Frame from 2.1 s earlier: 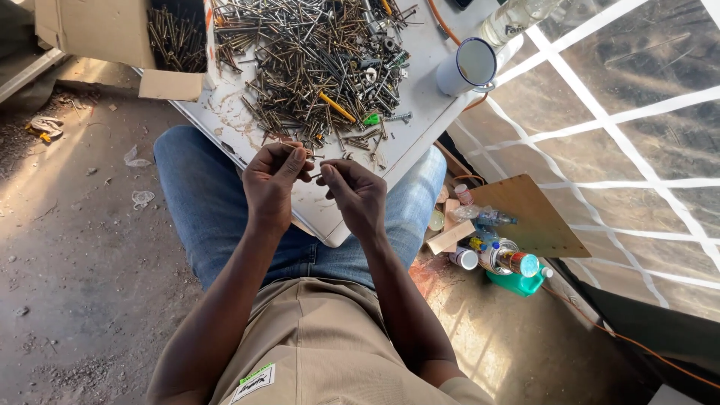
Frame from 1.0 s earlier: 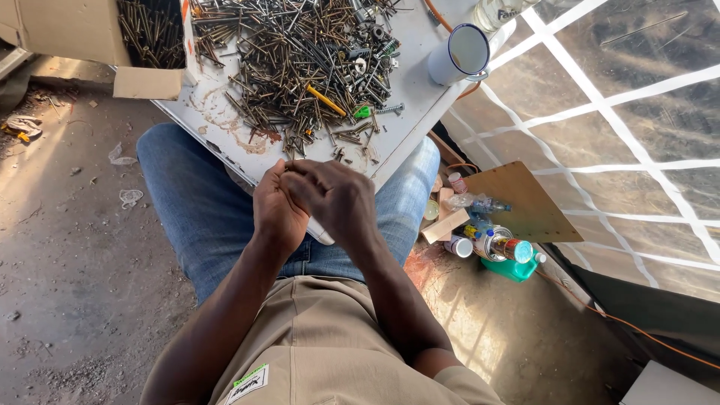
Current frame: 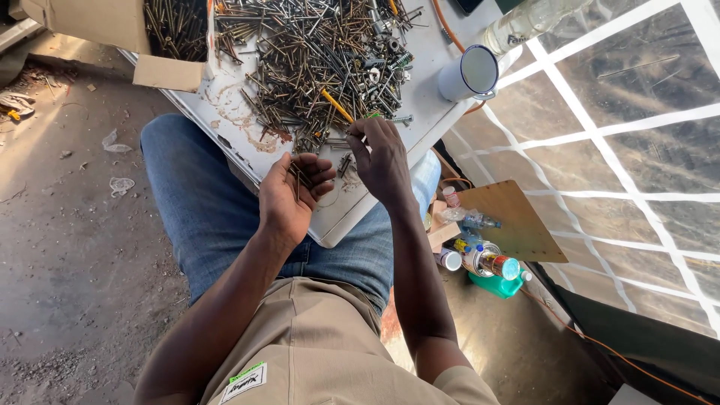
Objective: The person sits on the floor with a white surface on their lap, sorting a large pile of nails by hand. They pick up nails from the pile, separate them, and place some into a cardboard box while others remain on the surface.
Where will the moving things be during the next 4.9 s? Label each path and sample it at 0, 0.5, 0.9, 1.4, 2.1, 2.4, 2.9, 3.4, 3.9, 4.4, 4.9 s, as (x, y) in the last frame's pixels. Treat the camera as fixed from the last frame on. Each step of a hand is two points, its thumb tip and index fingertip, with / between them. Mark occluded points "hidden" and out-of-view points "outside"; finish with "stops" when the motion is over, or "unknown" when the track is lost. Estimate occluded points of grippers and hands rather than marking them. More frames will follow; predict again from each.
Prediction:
left hand: (285, 154)/(313, 158) (281, 154)/(314, 154) (283, 156)/(311, 161) (279, 156)/(308, 160) (275, 153)/(306, 159) (274, 154)/(296, 173) (272, 151)/(303, 159) (278, 155)/(299, 165) (277, 157)/(292, 168) (278, 157)/(295, 168) (275, 158)/(300, 158)
right hand: (349, 136)/(352, 134) (324, 147)/(323, 143) (336, 150)/(338, 146) (333, 154)/(337, 153) (311, 158)/(317, 160) (322, 157)/(336, 153) (308, 170)/(311, 168) (324, 165)/(329, 162) (331, 132)/(338, 138) (335, 126)/(338, 134) (305, 168)/(312, 168)

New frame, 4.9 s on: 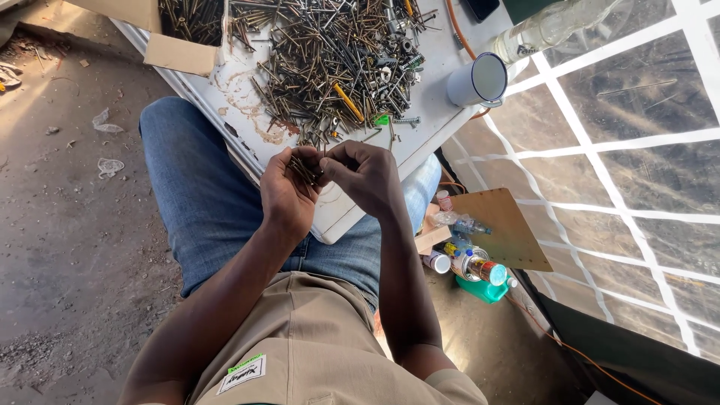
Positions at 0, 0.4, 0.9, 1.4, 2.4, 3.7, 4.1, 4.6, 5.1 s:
left hand: (283, 152)/(309, 153) (287, 151)/(310, 158) (290, 149)/(310, 159) (287, 149)/(306, 160) (287, 151)/(310, 157) (289, 141)/(310, 163) (268, 143)/(314, 161) (278, 141)/(300, 177) (283, 140)/(306, 164)
right hand: (318, 164)/(323, 164) (350, 120)/(358, 121) (346, 131)/(348, 125) (345, 129)/(348, 127) (307, 163)/(311, 165) (303, 171)/(304, 169) (315, 187)/(321, 182) (326, 200)/(329, 190) (329, 197)/(330, 198)

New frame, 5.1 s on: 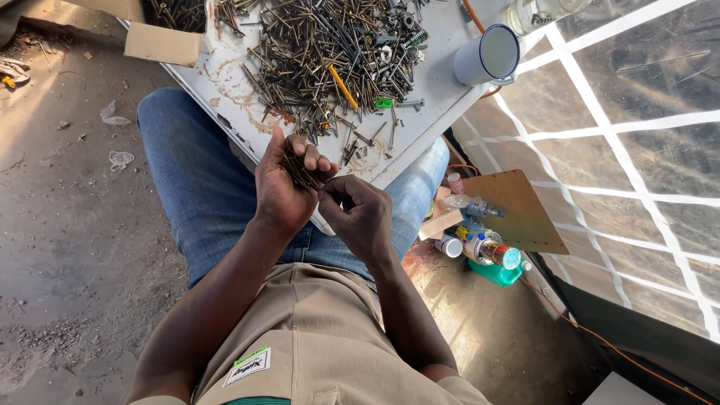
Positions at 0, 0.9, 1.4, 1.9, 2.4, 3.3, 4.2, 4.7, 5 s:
left hand: (273, 129)/(298, 153) (279, 129)/(287, 166) (278, 129)/(316, 133) (277, 127)/(316, 130) (278, 128)/(308, 143) (280, 126)/(313, 134) (274, 130)/(307, 144) (274, 129)/(305, 143) (272, 128)/(311, 132)
right hand: (322, 188)/(323, 189) (395, 139)/(400, 143) (347, 140)/(348, 143) (349, 137)/(352, 141) (360, 141)/(366, 144) (327, 146)/(330, 148) (337, 125)/(337, 118) (333, 123)/(339, 128) (329, 135)/(331, 137)

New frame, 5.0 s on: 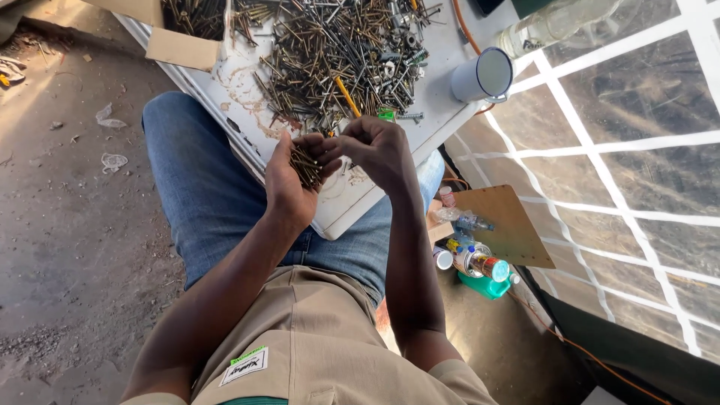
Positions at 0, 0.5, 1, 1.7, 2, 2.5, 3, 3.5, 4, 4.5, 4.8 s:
small green plastic piece: (387, 115) (387, 115) (387, 115) (387, 115) (387, 115) (388, 114) (385, 115) (379, 116) (370, 118) stops
left hand: (282, 134)/(319, 139) (286, 133)/(306, 153) (286, 133)/(306, 154) (293, 134)/(307, 155) (294, 133)/(317, 147) (294, 134)/(311, 156) (289, 132)/(313, 154) (291, 133)/(315, 155) (289, 131)/(317, 150) (275, 129)/(314, 136) (277, 132)/(309, 146)
right hand: (337, 143)/(338, 144) (335, 111)/(340, 112) (339, 153)/(346, 159) (399, 135)/(398, 139) (343, 160)/(347, 161) (387, 131)/(390, 129) (384, 111)/(391, 100) (372, 114)/(374, 111) (386, 101)/(385, 98) (344, 140)/(344, 136) (335, 163)/(330, 144)

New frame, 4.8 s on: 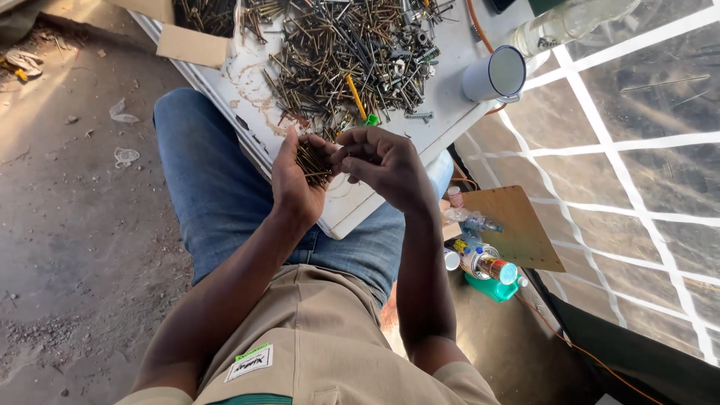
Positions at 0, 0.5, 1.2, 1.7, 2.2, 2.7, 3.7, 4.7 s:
yellow pencil-like stick: (357, 99) (357, 99) (357, 99) (353, 106) (348, 111) stops
left hand: (285, 129)/(317, 143) (289, 130)/(323, 145) (290, 128)/(309, 162) (293, 128)/(310, 163) (288, 128)/(318, 150) (286, 128)/(321, 139) (299, 132)/(309, 153) (297, 132)/(315, 150)
right hand: (343, 161)/(339, 142) (315, 177)/(321, 165) (372, 105)/(382, 111) (358, 116)/(366, 112) (372, 108)/(375, 108) (317, 155)/(321, 144) (359, 112)/(363, 105) (373, 95)/(374, 97)

